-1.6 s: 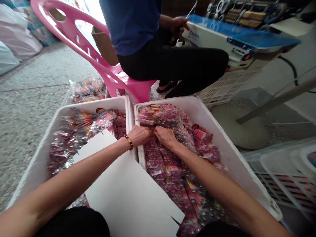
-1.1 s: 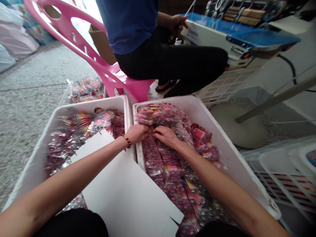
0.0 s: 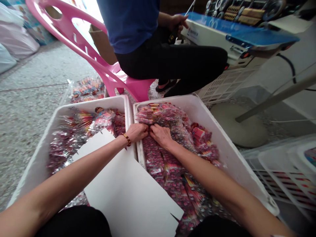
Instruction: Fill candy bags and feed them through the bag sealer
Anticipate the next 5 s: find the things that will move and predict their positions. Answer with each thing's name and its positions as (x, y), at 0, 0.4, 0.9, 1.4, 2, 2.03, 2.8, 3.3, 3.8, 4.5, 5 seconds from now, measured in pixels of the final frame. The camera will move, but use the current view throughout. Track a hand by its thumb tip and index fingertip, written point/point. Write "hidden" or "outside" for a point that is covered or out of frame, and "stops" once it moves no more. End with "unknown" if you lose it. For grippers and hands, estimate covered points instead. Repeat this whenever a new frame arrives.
right hand: (151, 132)/(151, 130) (153, 133)/(153, 131) (154, 131)/(154, 132) (152, 132)/(152, 130) (154, 135)/(153, 133) (155, 136)/(153, 133) (155, 136)/(154, 133) (156, 136)/(156, 136) (155, 135)/(155, 135) (154, 132)/(154, 131) (151, 133)/(153, 131)

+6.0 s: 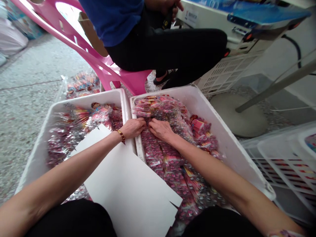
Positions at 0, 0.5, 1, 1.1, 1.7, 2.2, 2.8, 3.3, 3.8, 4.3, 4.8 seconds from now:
right hand: (150, 128)/(150, 128) (148, 128)/(149, 126) (150, 130)/(150, 128) (151, 129)/(150, 129) (149, 131)/(150, 131) (150, 131)/(151, 130) (147, 129)/(148, 128) (143, 131)/(146, 127) (144, 130)/(146, 127) (143, 131)/(146, 127) (144, 129)/(147, 127)

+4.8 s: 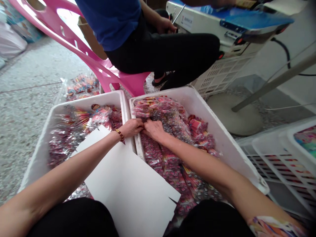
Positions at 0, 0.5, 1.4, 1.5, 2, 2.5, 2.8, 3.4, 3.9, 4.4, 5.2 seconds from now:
right hand: (144, 129)/(146, 127) (150, 129)/(150, 130) (145, 132)/(147, 128) (145, 133)/(147, 127) (145, 129)/(146, 127) (144, 130)/(146, 127) (148, 134)/(148, 129) (148, 128)/(149, 128) (149, 126)/(150, 127) (145, 132)/(147, 127) (144, 134)/(147, 127)

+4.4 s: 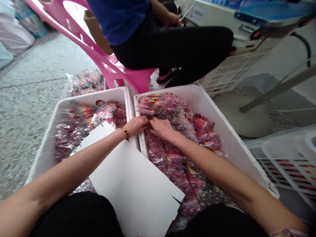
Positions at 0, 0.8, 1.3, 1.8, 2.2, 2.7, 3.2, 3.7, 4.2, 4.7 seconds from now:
right hand: (149, 130)/(150, 125) (148, 131)/(150, 124) (148, 130)/(151, 124) (153, 126)/(153, 126) (153, 130)/(153, 127) (152, 129)/(152, 125) (153, 132)/(154, 128) (155, 126)/(154, 127) (155, 127)/(154, 127) (153, 129)/(154, 128)

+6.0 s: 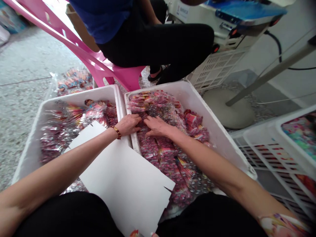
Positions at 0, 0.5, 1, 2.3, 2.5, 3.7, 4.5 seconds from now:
left hand: (141, 128)/(139, 125) (142, 130)/(139, 126) (140, 128)/(139, 126) (144, 131)/(141, 126) (143, 130)/(141, 126) (155, 131)/(153, 134) (154, 131)/(153, 134)
right hand: (145, 133)/(145, 125) (148, 128)/(147, 125) (156, 135)/(155, 136) (156, 138)/(155, 135) (159, 133)/(158, 133) (166, 134)/(167, 135) (159, 136)/(161, 132)

